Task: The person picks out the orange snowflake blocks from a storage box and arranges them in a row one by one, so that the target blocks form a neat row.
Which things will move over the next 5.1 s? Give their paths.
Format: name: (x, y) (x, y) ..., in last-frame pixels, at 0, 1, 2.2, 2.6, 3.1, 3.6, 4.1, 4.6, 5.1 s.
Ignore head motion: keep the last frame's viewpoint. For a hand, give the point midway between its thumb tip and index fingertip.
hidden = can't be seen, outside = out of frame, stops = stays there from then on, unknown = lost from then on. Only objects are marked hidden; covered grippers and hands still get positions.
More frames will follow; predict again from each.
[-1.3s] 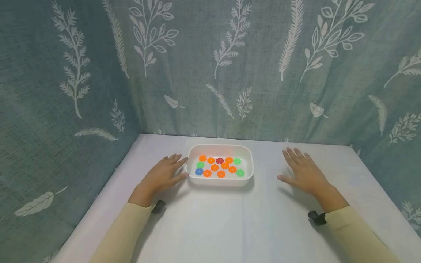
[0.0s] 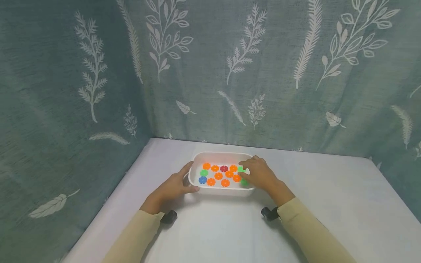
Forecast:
orange snowflake block: (237, 178) (236, 177) (255, 166) (268, 168) (275, 172) (272, 173) stops
right hand: (234, 170) (232, 178) (251, 163) (264, 166) (272, 170) (268, 170) (268, 170) (268, 168) (255, 160)

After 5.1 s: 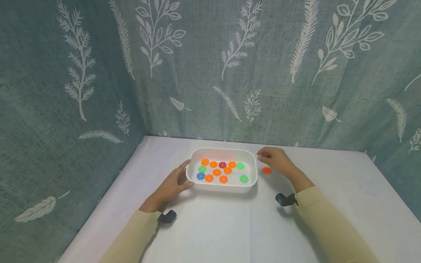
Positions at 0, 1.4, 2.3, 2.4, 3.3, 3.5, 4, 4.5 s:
orange snowflake block: (223, 179) (223, 179) (223, 179) (223, 178) (224, 172) (224, 170) (233, 165) (249, 160)
right hand: (252, 156) (215, 170) (217, 179) (217, 179) (216, 175) (218, 171) (229, 165) (244, 160)

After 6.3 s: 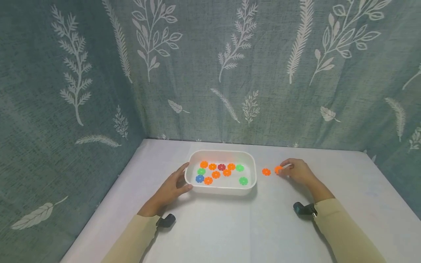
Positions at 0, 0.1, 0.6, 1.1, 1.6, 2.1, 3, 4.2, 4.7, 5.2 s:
right hand: (273, 169) (273, 169) (271, 171) (271, 172) (271, 172) (273, 169) (248, 155) (211, 166) (206, 177) (206, 183)

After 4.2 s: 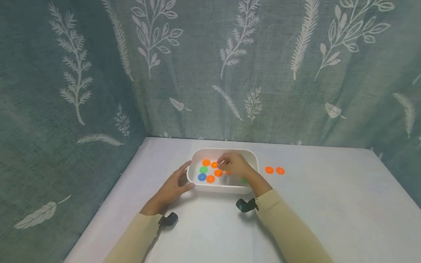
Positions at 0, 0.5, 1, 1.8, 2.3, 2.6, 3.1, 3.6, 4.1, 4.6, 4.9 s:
orange snowflake block: (210, 179) (210, 179) (210, 179) (218, 181) (218, 175) (222, 171) (234, 165) (247, 162) (258, 164) (272, 166) (280, 167)
right hand: (213, 165) (209, 176) (208, 182) (213, 180) (214, 176) (218, 170) (229, 165) (241, 162) (252, 163) (266, 165) (274, 166)

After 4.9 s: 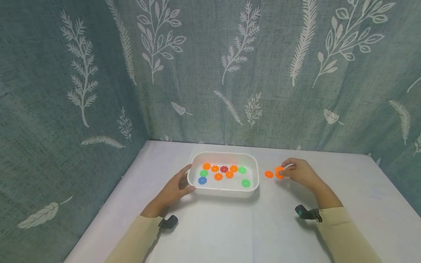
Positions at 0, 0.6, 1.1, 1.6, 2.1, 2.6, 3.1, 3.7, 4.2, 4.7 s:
orange snowflake block: (280, 170) (288, 173) (290, 174) stops
right hand: (273, 169) (282, 172) (284, 174) (285, 176) (285, 176) (285, 167) (264, 160) (239, 157) (226, 162) (222, 172)

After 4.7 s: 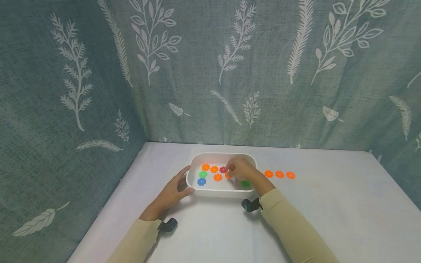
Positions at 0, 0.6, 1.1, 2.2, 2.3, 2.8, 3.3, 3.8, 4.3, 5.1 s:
orange snowflake block: (228, 175) (226, 179) (225, 178) (220, 185) (220, 186) (222, 187) (224, 183) (221, 176) (224, 168) (255, 164)
right hand: (221, 172) (219, 177) (222, 178) (216, 185) (217, 185) (215, 188) (217, 184) (215, 174) (217, 169) (246, 164)

